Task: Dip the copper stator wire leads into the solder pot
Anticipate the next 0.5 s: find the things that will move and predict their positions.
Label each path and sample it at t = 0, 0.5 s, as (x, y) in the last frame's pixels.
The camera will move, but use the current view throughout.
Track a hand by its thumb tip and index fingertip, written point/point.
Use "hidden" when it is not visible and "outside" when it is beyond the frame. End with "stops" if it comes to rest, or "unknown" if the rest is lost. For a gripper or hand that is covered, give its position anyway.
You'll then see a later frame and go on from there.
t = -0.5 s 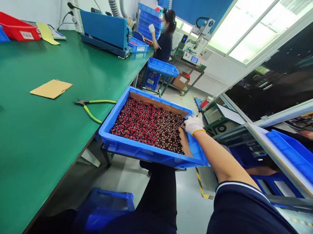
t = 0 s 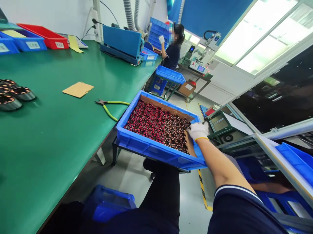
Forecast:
right hand: (190, 127)/(191, 127) (116, 158)/(109, 141)

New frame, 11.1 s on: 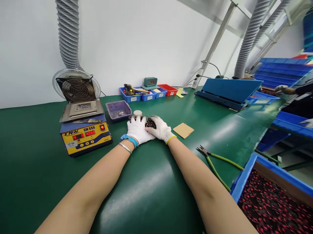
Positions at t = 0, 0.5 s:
bunch of copper-wound stators: (148, 124) (154, 164)
left hand: (152, 134)/(146, 119) (152, 174)/(150, 149)
right hand: (145, 129)/(149, 117) (147, 178)/(150, 147)

